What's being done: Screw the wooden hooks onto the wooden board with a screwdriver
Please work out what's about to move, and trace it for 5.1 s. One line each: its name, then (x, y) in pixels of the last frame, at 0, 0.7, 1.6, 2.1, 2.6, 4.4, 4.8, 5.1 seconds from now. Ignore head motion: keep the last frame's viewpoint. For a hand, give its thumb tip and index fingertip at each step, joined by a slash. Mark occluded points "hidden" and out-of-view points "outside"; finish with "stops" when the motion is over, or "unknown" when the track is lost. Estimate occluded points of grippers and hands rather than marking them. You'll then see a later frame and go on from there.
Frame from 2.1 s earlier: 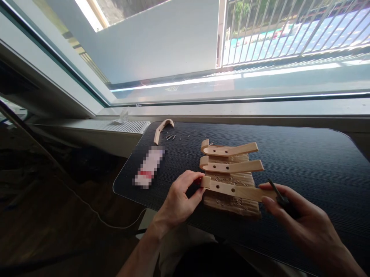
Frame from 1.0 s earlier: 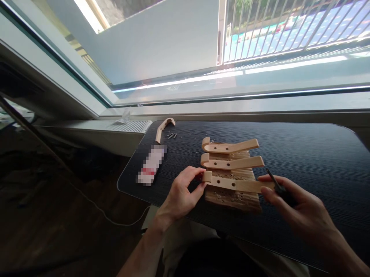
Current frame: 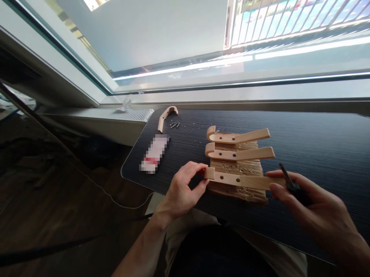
black-handled screwdriver: (291, 185) (289, 181) (286, 174) (285, 174) (284, 175) hidden (297, 168) (303, 172)
left hand: (205, 179)/(210, 169) (206, 173)/(211, 164) (209, 174)/(212, 166) (209, 172)/(213, 164) (207, 172)/(210, 162) (165, 123)/(167, 122) (171, 124)/(172, 124) (172, 125)/(172, 125)
right hand: (270, 186)/(267, 176) (271, 182)/(267, 173) (271, 174)/(264, 169) stops

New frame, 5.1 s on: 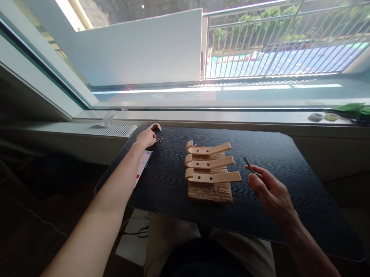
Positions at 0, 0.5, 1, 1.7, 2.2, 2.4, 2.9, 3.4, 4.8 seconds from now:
black-handled screwdriver: (254, 172) (250, 174) (246, 176) (243, 176) stops
wooden hook: (211, 178) (211, 178) (212, 175) (213, 175) (221, 176) stops
small metal screw: hidden hidden (188, 163) (191, 170) hidden hidden hidden (214, 174) hidden
left hand: (157, 140)/(157, 140) (159, 130)/(159, 131) (182, 168)/(186, 166) (188, 173)/(192, 170) (214, 176)/(215, 178) (214, 176)/(217, 179) (216, 176)/(220, 174) (213, 176)/(216, 174) (215, 178)/(214, 180)

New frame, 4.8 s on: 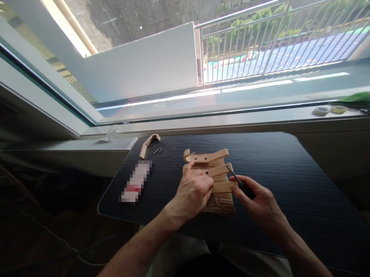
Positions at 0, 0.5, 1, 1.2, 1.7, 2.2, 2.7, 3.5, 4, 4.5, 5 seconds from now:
black-handled screwdriver: (241, 185) (242, 184) (242, 184) (241, 184) (243, 186) (220, 185) (219, 178) (222, 177) (232, 197) (230, 204) (242, 167)
wooden hook: (217, 187) (218, 188) (210, 188) stops
left hand: (212, 188)/(211, 191) (213, 189)/(214, 190) (187, 188)/(190, 171) (184, 189)/(187, 176) (186, 189)/(189, 180) (186, 190)/(190, 179) (186, 190)/(190, 178) (185, 189)/(188, 177) (201, 213)/(207, 201) (213, 210)/(222, 207) (176, 170)/(179, 169)
right hand: (232, 186)/(231, 180) (233, 187)/(230, 179) (233, 187)/(231, 180) (232, 186)/(230, 179) (234, 187)/(233, 179) (218, 186)/(215, 184) (218, 181)/(219, 185) (220, 180)/(217, 179) (222, 199)/(221, 198) (220, 208)/(219, 212) (229, 171)/(228, 162)

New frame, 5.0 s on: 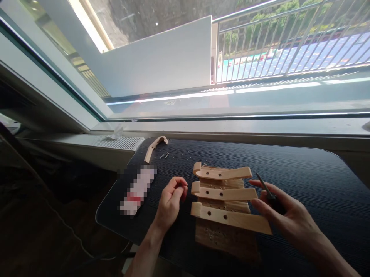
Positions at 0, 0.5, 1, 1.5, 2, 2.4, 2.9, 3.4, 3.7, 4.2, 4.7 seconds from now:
black-handled screwdriver: (271, 196) (264, 196) (266, 202) (264, 203) (279, 224) (271, 232) (280, 251) (275, 261) (278, 250) (279, 243) (268, 229)
wooden hook: (225, 217) (225, 217) (222, 215) (223, 216) (223, 219) (222, 221) (222, 235) (220, 243) (221, 232) (225, 227) (221, 218)
wooden board with two hooks attached: (225, 212) (223, 204) (222, 205) (222, 207) stops
left hand: (183, 185)/(187, 185) (198, 199)/(200, 184) (199, 194)/(201, 182) (194, 197)/(200, 189) (191, 213)/(193, 197) (192, 212)/(193, 198) (189, 224)/(191, 208) (187, 233)/(190, 216) (189, 222)/(193, 205) (195, 218)/(197, 203) (194, 207)/(196, 192)
right hand: (253, 199)/(250, 183) (250, 202)/(246, 194) (251, 212)/(249, 205) (253, 212)/(246, 199) (263, 235)/(258, 211) (254, 234)/(249, 219) (260, 254)/(255, 234) (257, 263)/(251, 244) (258, 251)/(251, 233) (259, 248)/(254, 228) (253, 232)/(248, 218)

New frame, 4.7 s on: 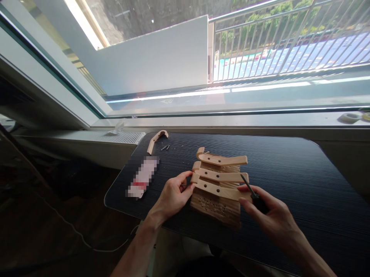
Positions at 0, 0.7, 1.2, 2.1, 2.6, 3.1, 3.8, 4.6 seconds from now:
black-handled screwdriver: (254, 196) (254, 195) (254, 196) (250, 194) (250, 195) (250, 195) (269, 208) (244, 196)
wooden hook: (217, 190) (219, 191) (218, 191) (217, 192) (225, 194) (226, 195) stops
small metal screw: hidden hidden (180, 181) (203, 179) hidden hidden hidden hidden
left hand: (194, 184)/(196, 174) (176, 181)/(183, 180) (179, 182)/(183, 172) (200, 178)/(205, 174) (220, 192)/(223, 192) (221, 194)/(223, 195) (222, 193)/(225, 194) (220, 192)/(224, 192)
right hand: (242, 198)/(239, 191) (242, 197)/(240, 190) (240, 197)/(238, 190) (239, 197)/(236, 189) (239, 198)/(236, 190) (239, 198)/(236, 190) (263, 211)/(257, 203) (237, 197)/(233, 198)

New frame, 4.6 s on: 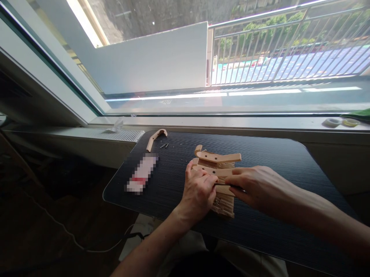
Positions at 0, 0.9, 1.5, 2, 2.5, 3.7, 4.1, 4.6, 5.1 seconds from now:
black-handled screwdriver: (237, 187) (221, 176) (220, 177) (217, 178) (217, 178) (216, 176) (222, 178) (223, 178) hidden
wooden hook: (221, 189) (221, 189) (221, 190) (221, 189) (221, 189) (213, 187) (216, 190) (217, 189) (224, 190)
small metal screw: hidden hidden hidden hidden hidden (212, 186) (219, 188) (219, 188) hidden
left hand: (216, 185)/(219, 185) (215, 186)/(216, 190) (214, 185)/(215, 189) (213, 184)/(214, 189) (213, 184)/(214, 188) (179, 180)/(181, 169) (196, 199)/(194, 180) (196, 195)/(193, 182) (222, 189)/(223, 185)
right hand: (231, 188)/(228, 190) (221, 174)/(221, 183) (225, 177)/(223, 181) (222, 175)/(224, 183) (223, 175)/(223, 183) (221, 174)/(222, 180) (228, 175)/(226, 181) (229, 176)/(226, 182) unknown

